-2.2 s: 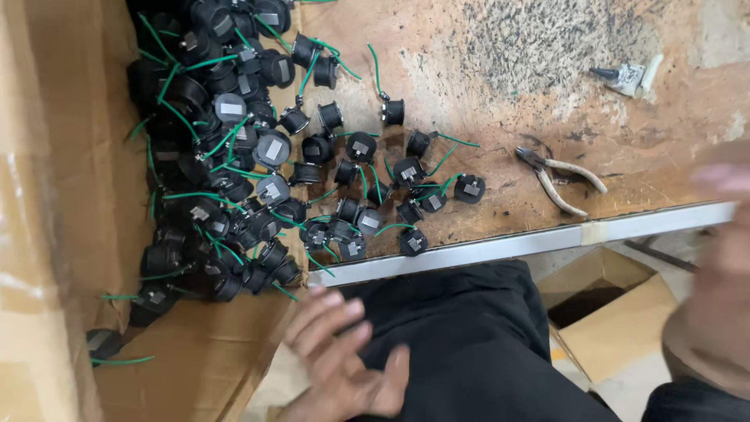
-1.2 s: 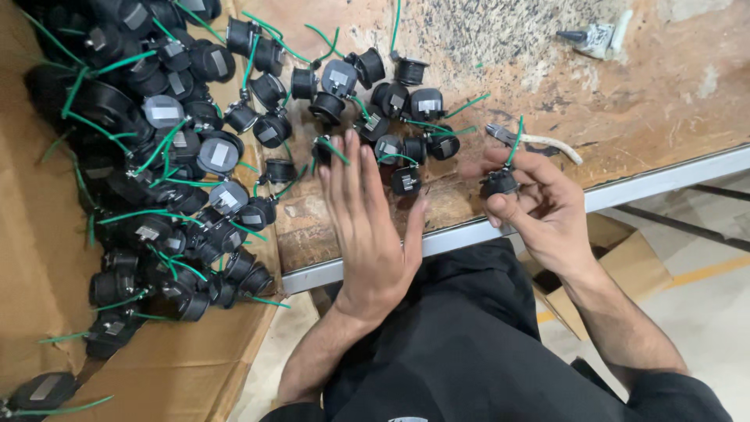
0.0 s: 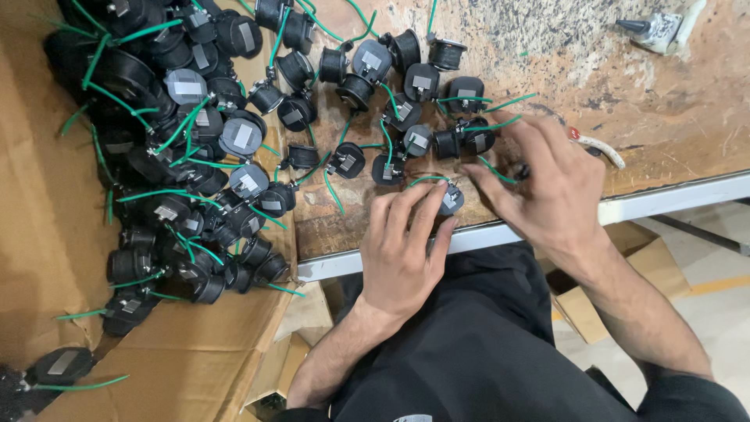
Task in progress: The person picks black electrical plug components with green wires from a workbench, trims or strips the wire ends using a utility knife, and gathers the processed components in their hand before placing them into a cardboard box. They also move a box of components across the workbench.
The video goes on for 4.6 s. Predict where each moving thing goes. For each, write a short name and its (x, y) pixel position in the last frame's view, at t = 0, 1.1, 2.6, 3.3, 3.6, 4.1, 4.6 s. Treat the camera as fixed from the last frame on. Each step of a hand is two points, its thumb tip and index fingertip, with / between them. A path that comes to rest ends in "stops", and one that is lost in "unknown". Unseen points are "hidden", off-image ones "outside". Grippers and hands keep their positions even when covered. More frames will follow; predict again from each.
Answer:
white-handled cutting pliers: (586, 143) (586, 143) (586, 143) (586, 143) (582, 149) (495, 279) (495, 281)
black component with green wire: (518, 171) (614, 216) (621, 234) hidden hidden hidden hidden
black component with green wire: (449, 198) (611, 177) hidden hidden hidden hidden hidden
black component with green wire: (477, 136) (483, 203) (582, 203) (466, 225) (450, 240) (427, 249) (444, 250)
left hand: (451, 221)/(442, 183) (487, 222)/(483, 185) (544, 233)/(534, 201) (489, 247)/(463, 203) (467, 276)/(469, 221) (407, 253)/(431, 230) (431, 249)/(444, 231)
right hand: (478, 168)/(500, 131) (649, 200)/(587, 179) (641, 213)/(586, 181) (649, 152)/(686, 135) (592, 193)/(606, 186) (530, 308)/(478, 271) (538, 303)/(504, 268)

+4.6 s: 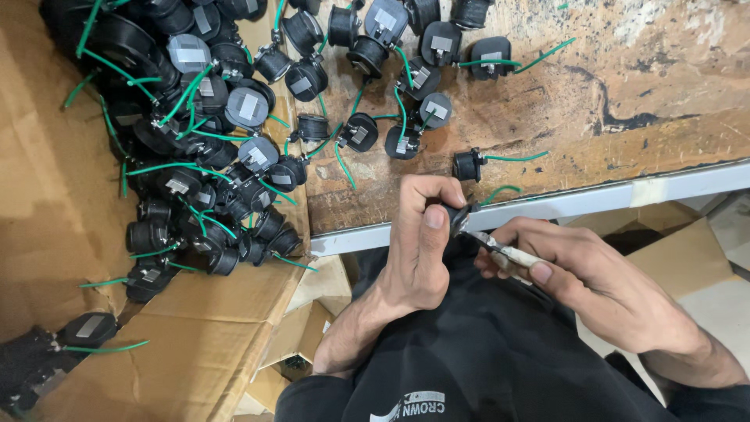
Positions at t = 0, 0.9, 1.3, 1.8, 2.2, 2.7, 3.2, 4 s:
white-handled cutting pliers: (504, 250) (500, 257) (574, 199) (657, 107) stops
black component with green wire: (454, 218) (458, 231) (456, 201) (514, 225) (527, 204) (508, 236) (517, 241) (584, 246)
black component with green wire: (466, 165) (466, 165) (466, 165) (466, 165) (466, 165) (466, 165) (466, 165) (503, 208)
left hand: (435, 212)/(451, 197) (442, 222)/(445, 212) (429, 193)/(437, 183) (482, 226)/(486, 200) (467, 223)/(464, 195) (460, 244)/(458, 233) (417, 224)/(413, 209) (468, 252)/(473, 235)
right hand: (542, 269)/(512, 236) (508, 267)/(510, 278) (565, 217)/(582, 215) (493, 249)/(520, 195) (496, 212)/(527, 176) (512, 261)/(506, 205) (511, 264)/(522, 208) (533, 249)/(524, 211)

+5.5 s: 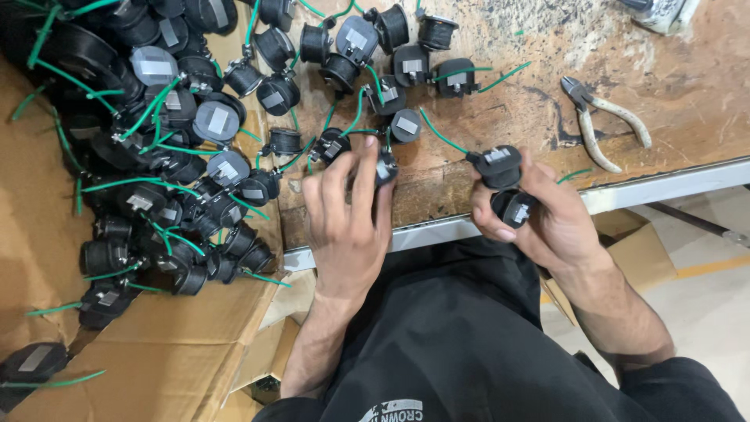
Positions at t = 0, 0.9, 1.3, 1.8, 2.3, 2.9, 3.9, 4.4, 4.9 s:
black component with green wire: (513, 207) (493, 223) (517, 217) hidden hidden hidden hidden hidden hidden
black component with green wire: (500, 166) (487, 204) (513, 195) hidden hidden hidden hidden hidden hidden
black component with green wire: (382, 168) (447, 208) (517, 158) (508, 229) (481, 235) (507, 225) hidden hidden hidden
black component with green wire: (332, 145) (332, 145) (334, 146) (399, 203) (427, 228) (456, 205) (534, 167) (530, 202) hidden
black component with green wire: (405, 125) (405, 125) (405, 125) (405, 125) (405, 125) (405, 125) (413, 133) (449, 205) (486, 224)
left hand: (388, 182)/(374, 142) (412, 224)/(416, 189) (320, 195)/(332, 157) (369, 196)/(359, 197) (386, 200)/(373, 206) (461, 232)/(449, 186) (433, 140)/(409, 118) (482, 219)/(446, 178) (528, 242)/(513, 188)
right hand: (537, 161)/(482, 173) (448, 238)/(463, 198) (555, 154)/(496, 172) (525, 273)/(523, 215) (432, 254)/(434, 215) (459, 227)/(481, 193) (576, 175)/(507, 172) (550, 215)/(531, 191) (526, 226)/(495, 194)

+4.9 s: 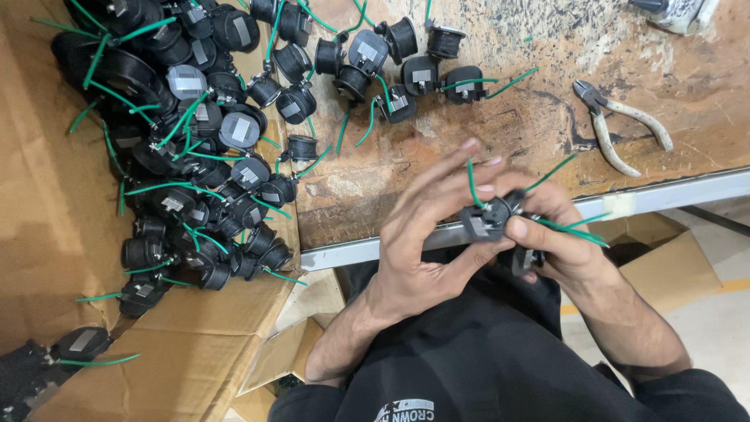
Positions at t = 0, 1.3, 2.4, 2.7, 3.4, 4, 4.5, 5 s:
white glue tube with dark nozzle: (680, 11) (680, 11) (680, 11) (680, 11) (704, 15) (603, 249) (595, 243) (590, 241)
black component with green wire: (483, 223) (573, 177) (557, 156) outside hidden hidden hidden hidden
black component with green wire: (464, 84) (490, 170) (510, 195) (479, 184) (483, 183) (496, 195) (504, 201) (501, 201)
left hand: (505, 237)/(486, 188) (480, 196)/(476, 136) (554, 208)/(552, 172) (490, 207)/(493, 167) (444, 212)/(444, 169) (455, 236)/(449, 194) (467, 238)/(454, 201) (474, 236)/(464, 195)
right hand: (512, 224)/(487, 194) (617, 161)/(575, 167) (631, 167)/(569, 130) outside (683, 56)/(721, 4) (552, 263)/(600, 256) (543, 244)/(586, 243) (553, 245)/(588, 235)

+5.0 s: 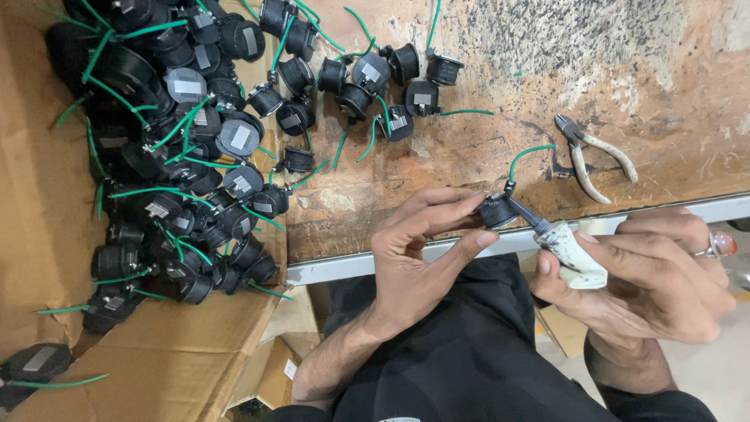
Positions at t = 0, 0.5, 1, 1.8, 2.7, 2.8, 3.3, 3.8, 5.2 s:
white glue tube with dark nozzle: (567, 252) (648, 127) hidden hidden hidden hidden hidden hidden (662, 150)
black component with green wire: (496, 211) (487, 211) (685, 150) hidden hidden hidden hidden hidden hidden
black component with green wire: (442, 69) (442, 69) (442, 69) (473, 190) (513, 209) (507, 218) (481, 210) (504, 194) (473, 189)
black component with green wire: (421, 97) (421, 97) (421, 97) (444, 176) (452, 165) stops
left hand: (488, 236)/(482, 199) (475, 233)/(472, 194) (505, 204)/(509, 154) (451, 203)/(461, 163) (519, 265)/(486, 222) (509, 255)/(472, 207) (474, 236)/(457, 203) (473, 228)/(470, 211) (456, 216)/(450, 168)
right hand: (552, 247)/(583, 238) (624, 166)/(658, 148) (741, 153)/(727, 173) (491, 201)/(505, 165) (490, 218)/(508, 182) (490, 229)/(508, 198) (600, 189)/(627, 159) (734, 131)/outside (639, 170)/(665, 139)

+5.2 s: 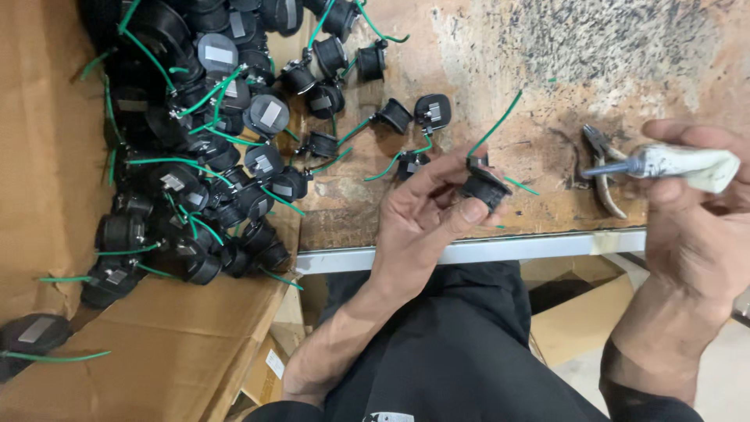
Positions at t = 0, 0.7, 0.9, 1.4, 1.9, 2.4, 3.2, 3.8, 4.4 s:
white glue tube with dark nozzle: (677, 166) (568, 219) (557, 223) (572, 225) (660, 227) (589, 248) (580, 259) (573, 269) (596, 253)
black component with green wire: (485, 188) (485, 187) (479, 181) (490, 192) (483, 198) (505, 201) (509, 202) stops
left hand: (480, 208)/(479, 159) (463, 189)/(490, 167) (456, 183)/(482, 161) (466, 192)/(494, 177) (471, 207)/(487, 183) (503, 236)/(479, 208) (509, 236)/(487, 211) (512, 237)/(492, 210) (510, 230)/(483, 169)
right hand: (662, 181)/(690, 153) (547, 231)/(583, 204) (547, 231)/(572, 199) (553, 238)/(583, 204) (634, 268)/(646, 208) (566, 259)/(611, 230) (558, 273)/(606, 249) (545, 275)/(580, 248) (583, 263)/(616, 239)

